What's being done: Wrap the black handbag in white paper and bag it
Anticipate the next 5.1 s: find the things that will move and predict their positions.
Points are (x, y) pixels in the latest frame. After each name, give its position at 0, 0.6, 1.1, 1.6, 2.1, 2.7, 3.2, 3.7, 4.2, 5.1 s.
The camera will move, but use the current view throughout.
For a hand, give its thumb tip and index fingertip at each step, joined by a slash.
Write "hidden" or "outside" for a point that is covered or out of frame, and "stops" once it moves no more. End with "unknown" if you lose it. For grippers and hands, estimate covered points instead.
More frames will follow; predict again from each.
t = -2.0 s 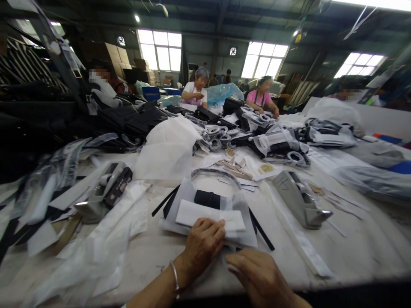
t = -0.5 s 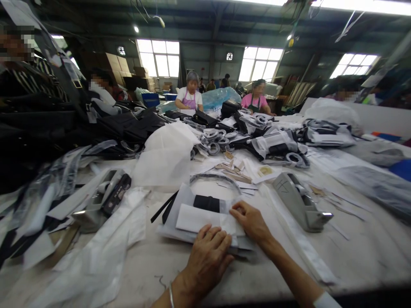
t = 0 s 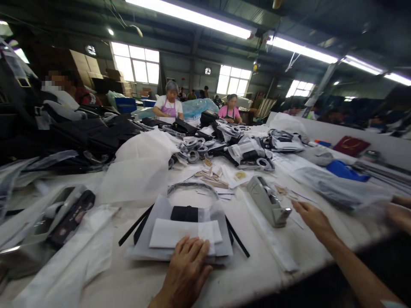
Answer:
black handbag wrapped in white paper: (184, 228) (185, 229) (187, 230) (187, 231) (186, 230) (185, 233) (198, 234) (202, 236) stops
translucent white paper strip: (205, 233) (207, 233) (206, 232) (209, 236) (206, 233) (203, 226) (217, 223) (225, 227) (227, 225) (226, 228)
left hand: (209, 262)/(212, 245) (205, 260)/(211, 244) (208, 264)/(212, 245) (209, 266)/(212, 244) (209, 263)/(211, 244) (201, 260)/(203, 238) (189, 270)/(189, 244) (174, 247)/(167, 227) (166, 235)/(167, 222) (183, 273)/(193, 259)

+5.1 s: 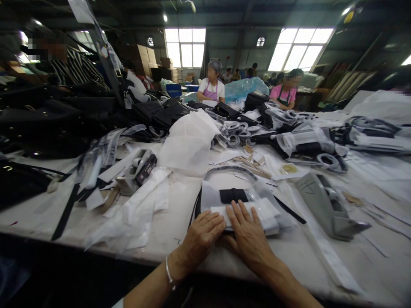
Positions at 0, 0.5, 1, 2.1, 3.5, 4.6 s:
black handbag wrapped in white paper: (238, 210) (238, 211) (234, 203) (224, 196) (216, 183) (229, 206)
translucent white paper strip: (265, 212) (265, 213) (261, 205) (247, 192) (231, 173) hidden
translucent white paper strip: hidden hidden hidden (305, 210) (246, 205) (223, 179)
left hand: (219, 232)/(228, 225) (219, 238)/(226, 223) (212, 222)/(222, 210) (198, 211)/(201, 197) (191, 207)/(190, 193) (210, 225)/(220, 216)
right hand: (231, 233)/(226, 210) (238, 239)/(228, 217) (226, 219)/(221, 206) (307, 218)/(306, 216) (249, 164)/(246, 159) (231, 189)/(229, 193)

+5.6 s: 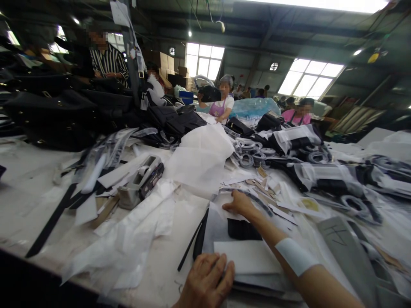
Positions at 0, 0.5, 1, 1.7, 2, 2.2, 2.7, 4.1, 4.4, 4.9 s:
black handbag wrapped in white paper: (243, 250) (244, 251) (244, 252) (247, 246) (249, 249) (251, 251) (257, 255) (260, 252) (262, 251) (261, 257)
translucent white paper strip: (222, 204) (225, 201) (223, 205) (222, 217) (225, 232) (226, 238) (235, 237) (235, 304) outside outside
left hand: (225, 277)/(233, 265) (226, 282)/(234, 266) (224, 282)/(234, 265) (228, 270)/(236, 257) (230, 271)/(237, 257) (227, 271)/(236, 257) (226, 273)/(230, 253) (228, 271)/(239, 261) (230, 268)/(240, 258) (232, 275)/(239, 263)
right hand: (225, 207)/(231, 197) (227, 199)/(230, 201) (228, 205)/(227, 201) (224, 208)/(224, 195) (226, 238)/(222, 217) (228, 247)/(222, 234) (236, 273)/(229, 256) outside outside (249, 280)/(238, 269)

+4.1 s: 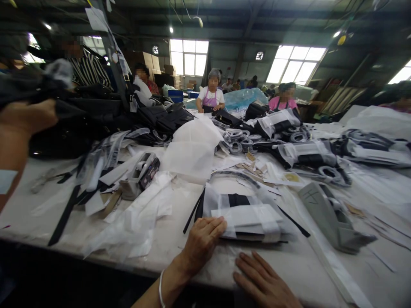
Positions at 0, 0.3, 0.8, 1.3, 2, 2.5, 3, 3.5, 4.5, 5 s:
translucent white paper strip: (225, 252) (222, 271) (223, 273) (226, 273) (226, 278) (229, 275) (226, 220) (226, 215) (228, 210) (230, 209)
left hand: (220, 233)/(228, 224) (221, 230)/(229, 221) (222, 234)/(228, 225) (223, 235)/(228, 225) (223, 232)/(228, 227) (223, 234)/(229, 229) (228, 238)/(227, 232) (222, 220)/(227, 221) (231, 233)/(236, 225) (230, 232)/(237, 225)
right hand: (251, 289)/(237, 278) (231, 281)/(218, 276) (235, 234)/(226, 228) (234, 238)/(228, 237) (238, 249)/(230, 244) (239, 275)/(224, 279) (226, 213)/(231, 219) (227, 214)/(228, 215) (363, 217)/(365, 227) (387, 231)/(394, 241)

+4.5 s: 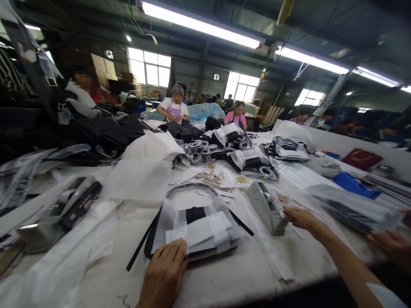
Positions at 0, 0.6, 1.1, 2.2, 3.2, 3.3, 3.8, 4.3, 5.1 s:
translucent white paper strip: (180, 229) (181, 228) (177, 234) (173, 235) (175, 227) (176, 226) (177, 225) (178, 227) (177, 222)
left hand: (181, 256)/(187, 244) (180, 255)/(188, 244) (182, 256)/(188, 245) (182, 255)/(187, 244) (210, 264)/(203, 217) (211, 262)/(205, 216) (213, 255)/(210, 223) (209, 249)/(210, 244) (205, 255)/(207, 225)
right hand: (282, 205)/(284, 211) (293, 212)/(297, 218) unknown

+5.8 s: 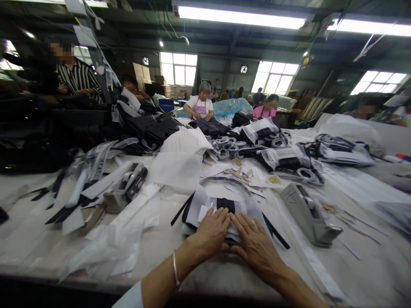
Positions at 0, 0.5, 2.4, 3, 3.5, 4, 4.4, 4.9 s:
black handbag wrapped in white paper: (223, 219) (224, 216) hidden hidden (239, 239) stops
translucent white paper strip: (208, 210) (210, 220) hidden hidden (223, 241) stops
brown hang tag with string: hidden hidden (210, 174) (214, 178) (224, 180) (221, 201) (214, 202) (217, 197)
left hand: (232, 249)/(233, 216) (214, 210)/(207, 196) (211, 169)/(209, 168) (215, 170)/(213, 173) (233, 164)/(228, 170) (226, 190)/(227, 189) (222, 190)/(218, 193) (217, 189)/(212, 191)
right hand: (232, 246)/(230, 217) (224, 227)/(225, 210) unknown

